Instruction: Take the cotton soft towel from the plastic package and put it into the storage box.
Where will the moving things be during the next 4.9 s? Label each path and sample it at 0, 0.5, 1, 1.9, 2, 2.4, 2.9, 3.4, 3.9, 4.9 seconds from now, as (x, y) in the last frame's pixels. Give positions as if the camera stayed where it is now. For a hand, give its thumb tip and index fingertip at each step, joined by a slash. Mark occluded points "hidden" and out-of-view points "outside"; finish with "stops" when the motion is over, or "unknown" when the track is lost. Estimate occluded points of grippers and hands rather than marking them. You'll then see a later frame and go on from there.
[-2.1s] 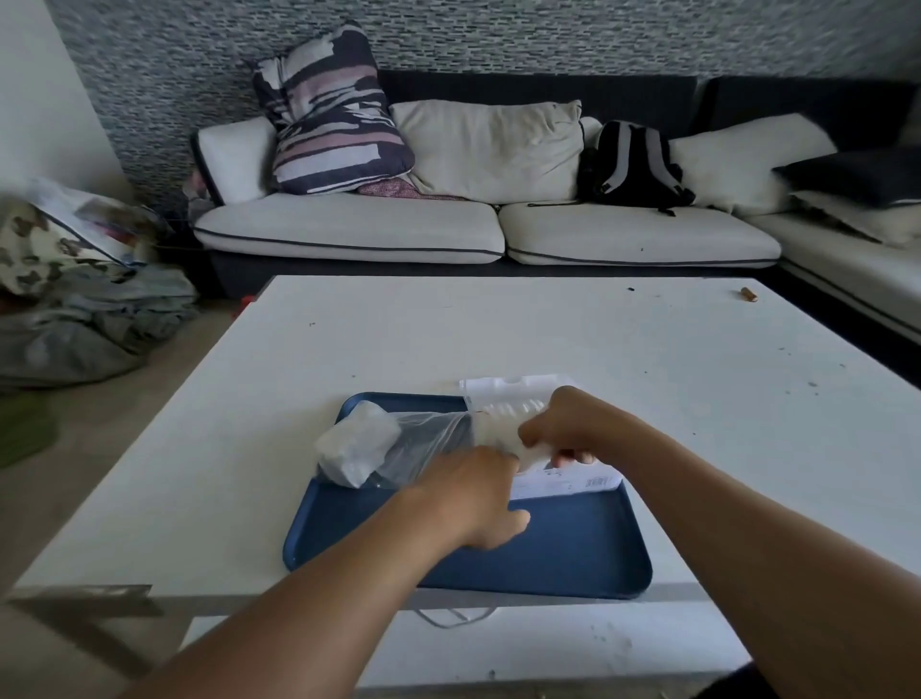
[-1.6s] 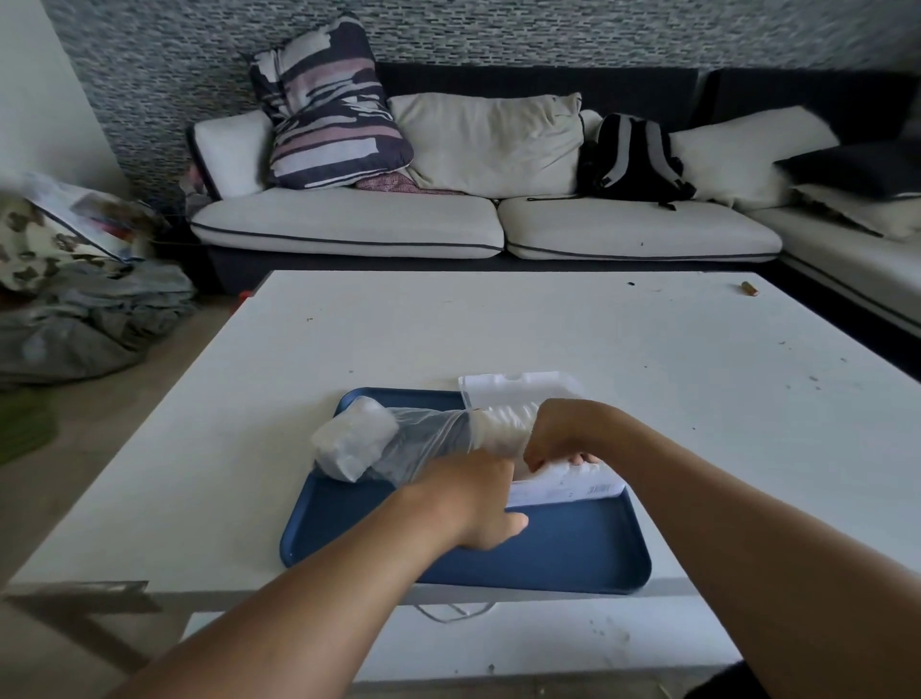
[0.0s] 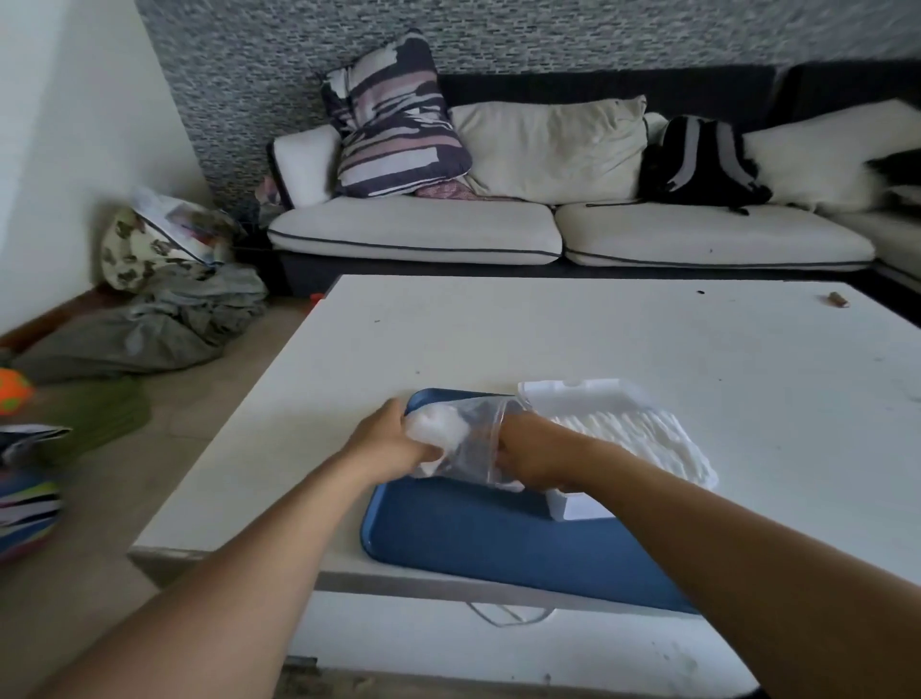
clear plastic zip bag: (468, 440) (467, 438) (483, 423) (504, 436) stops
stack of white cotton towels: (440, 429) (459, 442) (484, 435) (560, 371) (550, 362) (535, 376) (549, 384) (544, 386) (545, 387) (576, 378)
stack of white cotton towels: (429, 458) (428, 477) (438, 460) (467, 471) stops
left hand: (447, 458)/(423, 427) (445, 451)/(460, 440) (449, 444)/(467, 423) (519, 310)/(524, 345) (537, 306)/(572, 345) (578, 366)/(580, 362) (558, 335)/(598, 371) (533, 333)/(582, 362) (530, 345)/(573, 370) (583, 402)/(607, 398)
right hand: (491, 452)/(489, 461) (464, 445)/(444, 418) (484, 451)/(483, 410) (549, 371)/(545, 341) (535, 375)/(533, 334) (517, 422)/(529, 300) (515, 450)/(520, 328) (554, 365)/(548, 350) (566, 372)/(568, 365) (539, 426)/(543, 388)

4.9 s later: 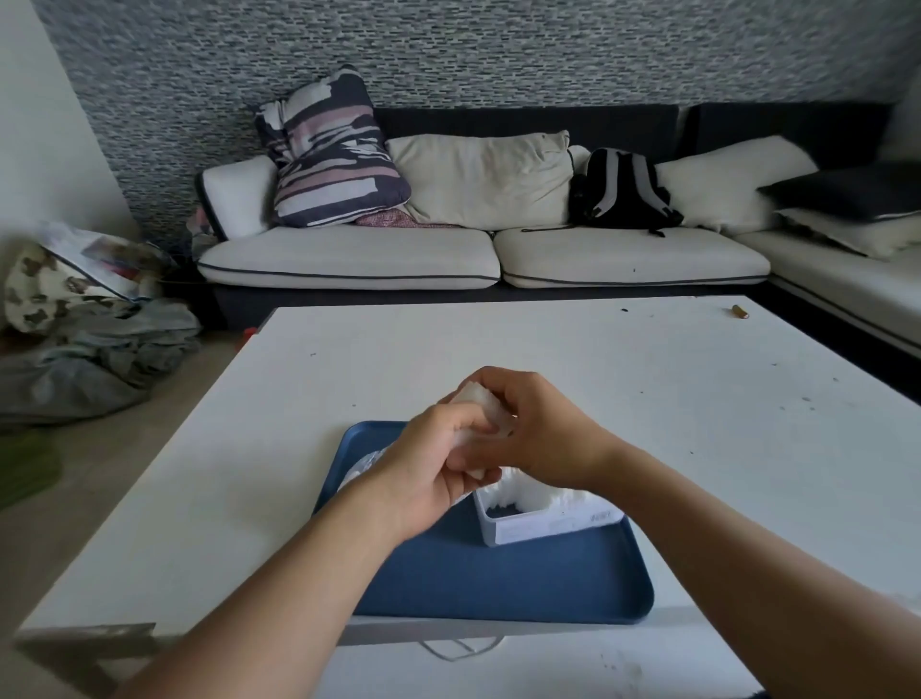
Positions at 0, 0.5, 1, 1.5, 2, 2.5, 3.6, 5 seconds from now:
clear plastic zip bag: (363, 468) (363, 468) (363, 468) (363, 468) (407, 494) (389, 492) (433, 461) (334, 483)
stack of white cotton towels: (482, 411) (525, 485) hidden hidden hidden hidden hidden hidden
stack of white cotton towels: (364, 517) (364, 517) (364, 517) (364, 517) (364, 517) (377, 509) (411, 452) (460, 395)
left hand: (499, 431)/(515, 428) (503, 520)/(494, 513) (506, 541)/(486, 530) (509, 551)/(490, 536) (439, 403)/(438, 416) (383, 472)/(382, 488) (392, 428)/(382, 414) (337, 417)/(302, 416)
right hand: (458, 458)/(462, 420) (521, 477)/(536, 491) (516, 502)/(531, 491) (525, 503)/(496, 516) (496, 459)/(473, 476) (429, 504)/(413, 504) (410, 470)/(420, 463) (483, 417)/(474, 386)

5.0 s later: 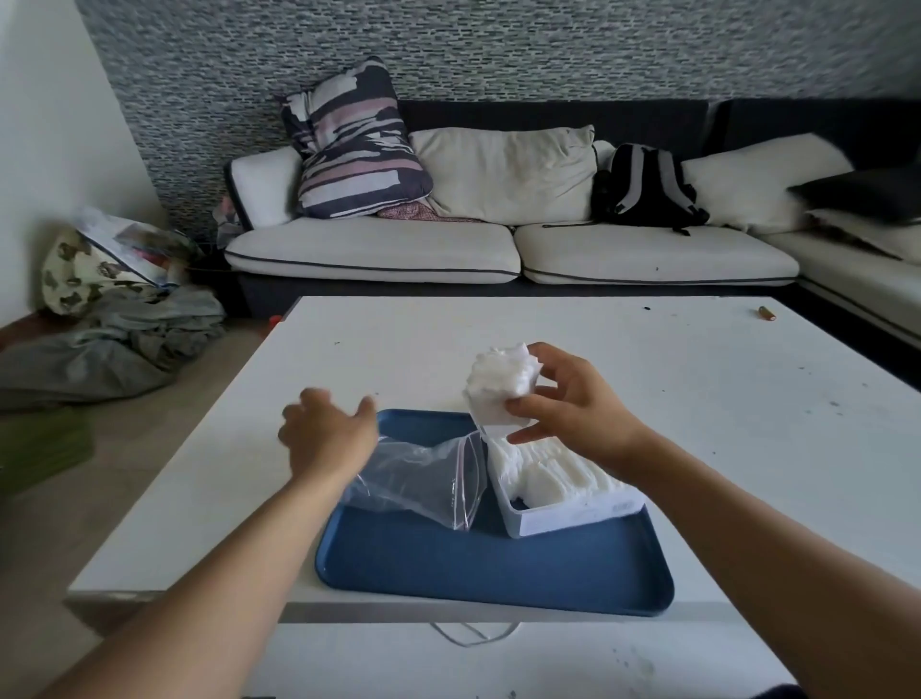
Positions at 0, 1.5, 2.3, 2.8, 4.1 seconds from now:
stack of white cotton towels: (502, 378) (443, 397) (490, 400) (484, 411) (520, 404)
left hand: (365, 402)/(331, 400) (474, 373)/(478, 370) (422, 352)/(507, 374) (441, 354)/(478, 362) (510, 402)/(505, 364)
right hand: (511, 405)/(502, 375) (475, 386)/(442, 380) (471, 404)/(485, 375) (486, 421)/(472, 409) (527, 344)/(479, 389)

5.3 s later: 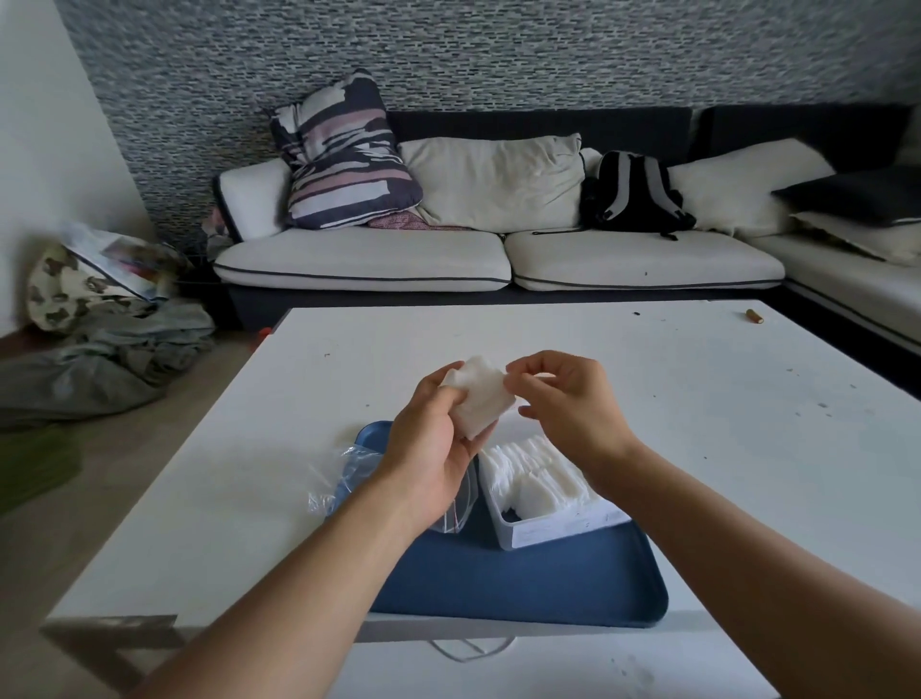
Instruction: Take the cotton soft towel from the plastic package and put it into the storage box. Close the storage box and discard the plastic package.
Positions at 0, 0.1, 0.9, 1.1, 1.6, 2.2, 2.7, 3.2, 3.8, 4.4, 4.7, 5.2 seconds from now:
stack of white cotton towels: (478, 396) (477, 393) (479, 394) (492, 407) (507, 409) (532, 500) hidden hidden hidden hidden hidden hidden
left hand: (464, 387)/(472, 365) (462, 384)/(471, 366) (465, 412)/(471, 373) (474, 418)/(480, 377) (489, 407)/(492, 365) (522, 518)/(502, 529) (510, 514)/(501, 520) (504, 520)/(493, 523) (523, 470)/(506, 431) (532, 468)/(505, 421) (434, 408)/(468, 431) (512, 456)/(493, 427)
right hand: (510, 377)/(504, 386) (514, 383)/(504, 394) (467, 419)/(493, 340) (503, 370)/(504, 361) (491, 396)/(484, 412) (512, 485)/(543, 491) (515, 504)/(530, 503) (528, 524)/(543, 536) (524, 471)/(526, 425) (566, 430)/(578, 432) (587, 436)/(573, 425) (518, 483)/(506, 441)

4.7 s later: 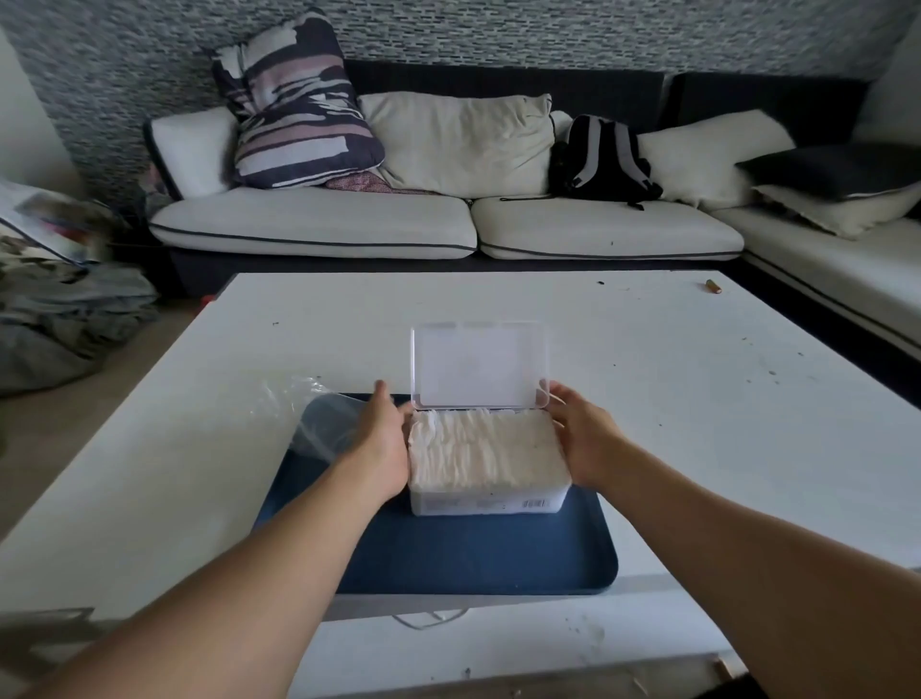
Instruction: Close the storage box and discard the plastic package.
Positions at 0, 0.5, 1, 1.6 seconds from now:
clear plastic zip bag: (317, 418) (317, 418) (339, 435) (783, 369)
white lidded storage box: (486, 454) (494, 469) (462, 450) (462, 450)
left hand: (386, 379)/(423, 403) (466, 427)/(448, 398) (308, 463)/(331, 446) (634, 449)/(645, 424)
right hand: (545, 406)/(531, 395) (471, 456)/(461, 412) (441, 390)/(444, 385) (723, 393)/(743, 382)

